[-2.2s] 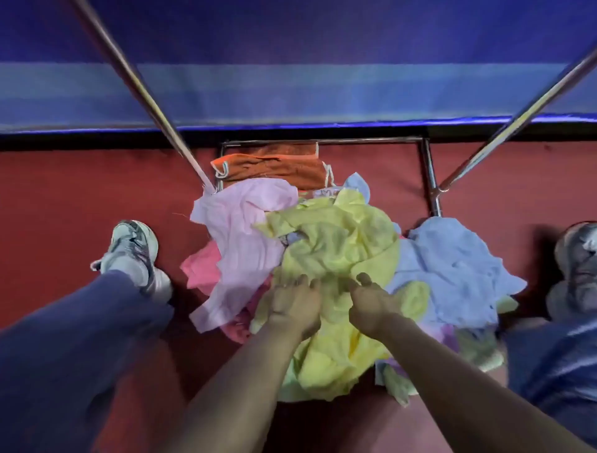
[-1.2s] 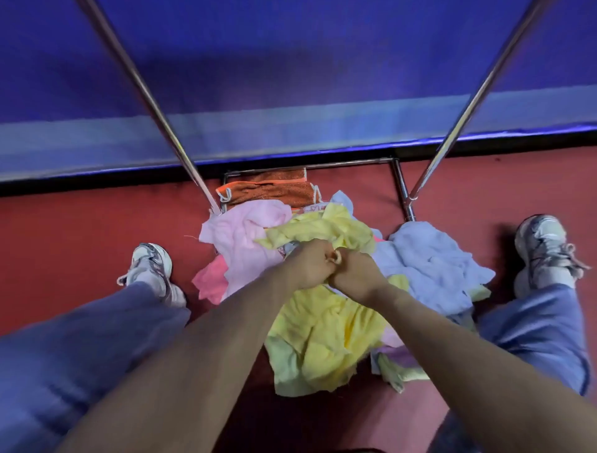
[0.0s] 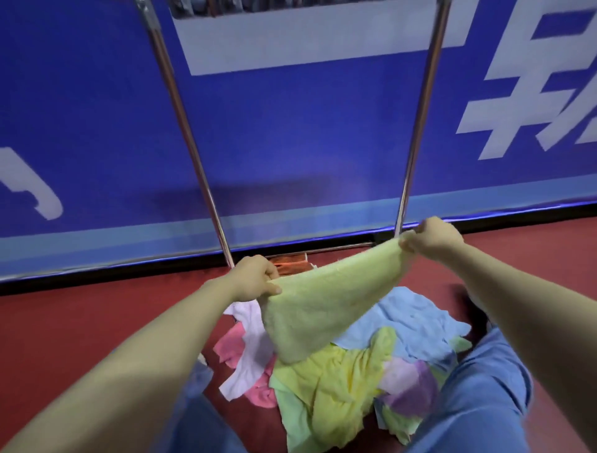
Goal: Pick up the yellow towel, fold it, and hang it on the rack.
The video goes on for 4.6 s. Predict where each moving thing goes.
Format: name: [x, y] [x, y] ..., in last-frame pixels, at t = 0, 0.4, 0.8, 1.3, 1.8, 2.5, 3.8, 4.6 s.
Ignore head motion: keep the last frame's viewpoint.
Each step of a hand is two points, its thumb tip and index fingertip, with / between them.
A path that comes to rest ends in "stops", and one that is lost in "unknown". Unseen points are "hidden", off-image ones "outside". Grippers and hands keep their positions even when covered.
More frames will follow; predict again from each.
pale yellow towel: [322, 299] [308, 122] [312, 286] [313, 296] [303, 316] [304, 323] [300, 319] [298, 249]
left hand: [278, 291]/[268, 290] outside [240, 295]/[241, 293] [272, 274]/[253, 286] [301, 284]/[308, 278] [299, 274]/[302, 272] [268, 301]/[271, 293] [230, 165]/[250, 150]
right hand: [408, 239]/[420, 249] outside/[416, 18] [386, 246]/[392, 254] [371, 235]/[384, 247] [307, 276]/[313, 284] [306, 283]/[300, 287] [332, 286]/[331, 285] [324, 134]/[338, 137]

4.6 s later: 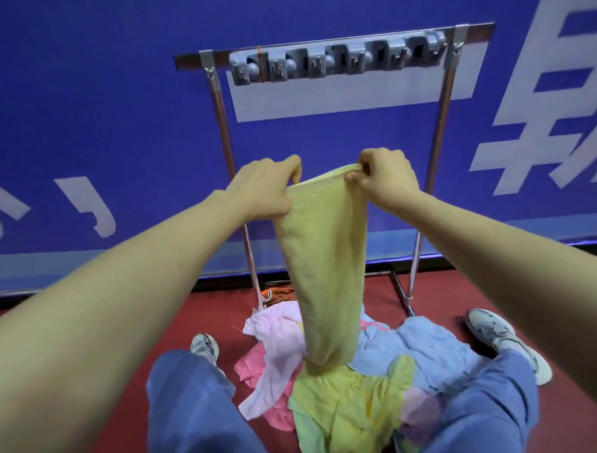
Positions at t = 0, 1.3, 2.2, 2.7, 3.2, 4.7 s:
pale yellow towel: [326, 266] [322, 320] [314, 275] [314, 233] [298, 277] [320, 272]
left hand: [275, 195]/[292, 184] [311, 239]/[313, 247] [307, 192]/[323, 196] unknown
right hand: [350, 172]/[362, 175] [317, 255]/[317, 252] [309, 251]/[309, 248] [308, 270]/[306, 262] [297, 308]/[292, 302] [317, 296]/[329, 278]

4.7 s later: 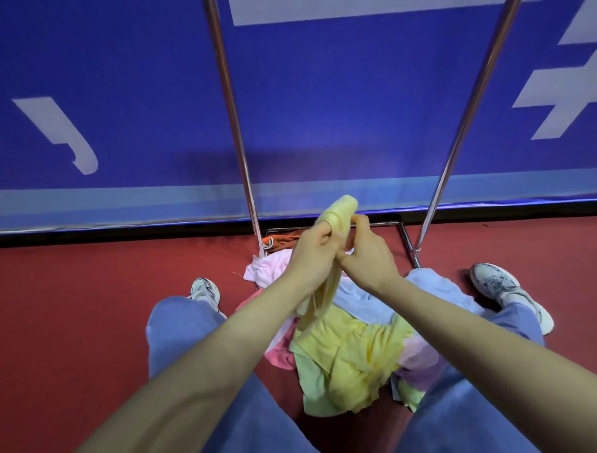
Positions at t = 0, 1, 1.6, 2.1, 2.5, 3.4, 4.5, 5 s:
pale yellow towel: [338, 219] [341, 283] [336, 243] [333, 223] [344, 258] [339, 222] [294, 91] [276, 72]
left hand: [337, 232]/[341, 244] [328, 242]/[335, 242] [334, 238]/[327, 233] [331, 226]/[321, 216] [338, 196]/[342, 196] [328, 173]/[325, 162] outside outside
right hand: [332, 246]/[346, 226] [330, 217]/[337, 219] [351, 234]/[358, 236] [346, 244]/[358, 241] [348, 202]/[366, 196] [352, 139]/[356, 132] outside outside

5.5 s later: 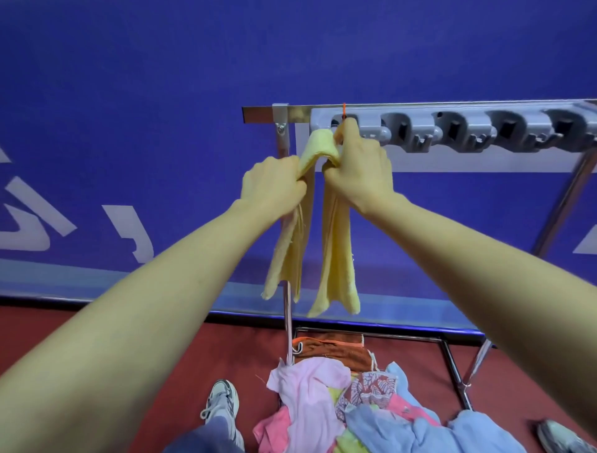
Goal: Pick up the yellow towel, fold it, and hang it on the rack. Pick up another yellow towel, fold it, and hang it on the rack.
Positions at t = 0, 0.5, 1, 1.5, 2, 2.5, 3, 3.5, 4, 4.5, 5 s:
pale yellow towel: [334, 224] [319, 210] [318, 214] [324, 227] stops
yellow towel with woven stripes: [349, 444] [349, 444] [349, 444] [349, 444] outside outside outside outside outside outside outside
left hand: [292, 178]/[292, 178] [306, 212]/[297, 215] [304, 275]/[293, 282] [324, 378]/[327, 381] outside outside outside outside outside outside/[411, 386] [423, 385]/[444, 393]
right hand: [335, 161]/[340, 139] [328, 210]/[336, 211] [337, 260]/[345, 267] [374, 385]/[373, 388] outside outside outside outside [408, 428]/[409, 439] [456, 386]/[477, 382] [463, 389]/[443, 372]

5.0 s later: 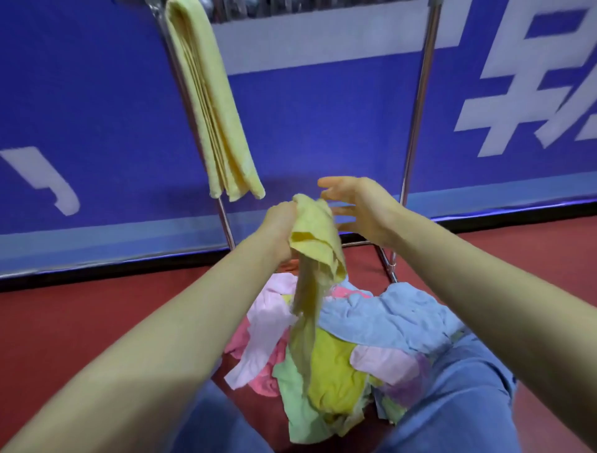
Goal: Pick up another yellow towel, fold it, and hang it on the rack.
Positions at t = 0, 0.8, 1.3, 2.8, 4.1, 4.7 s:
yellow towel with woven stripes: [314, 266] [310, 267] [306, 284] [340, 255] [302, 294] [304, 306]
left hand: [306, 208]/[322, 209] [316, 214]/[323, 220] [293, 258]/[297, 263] [282, 283]/[286, 280] [306, 318]/[313, 301] [314, 325]/[329, 306]
right hand: [328, 195]/[317, 192] [317, 226]/[317, 223] [331, 255]/[322, 249] [391, 266]/[388, 262] [323, 316]/[323, 315] [308, 306]/[331, 316]

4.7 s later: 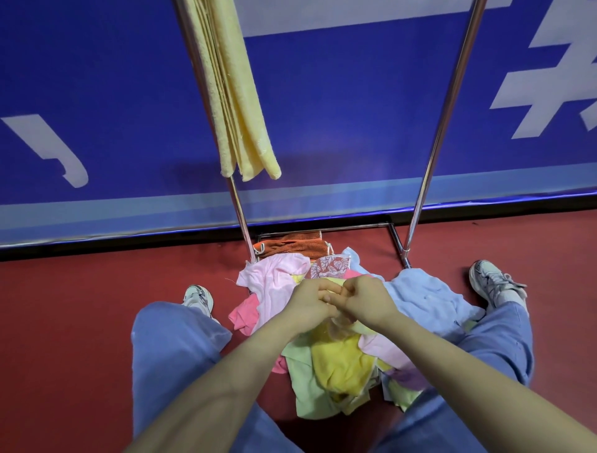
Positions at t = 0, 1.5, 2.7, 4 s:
yellow towel with woven stripes: [341, 322] [324, 198] [325, 234] [321, 251]
left hand: [330, 317]/[346, 297] [294, 129]/[319, 106] [280, 181]/[311, 192] [304, 182]/[312, 171]
right hand: [323, 295]/[347, 307] [399, 114]/[384, 111] [385, 161]/[369, 162] [319, 178]/[313, 180]

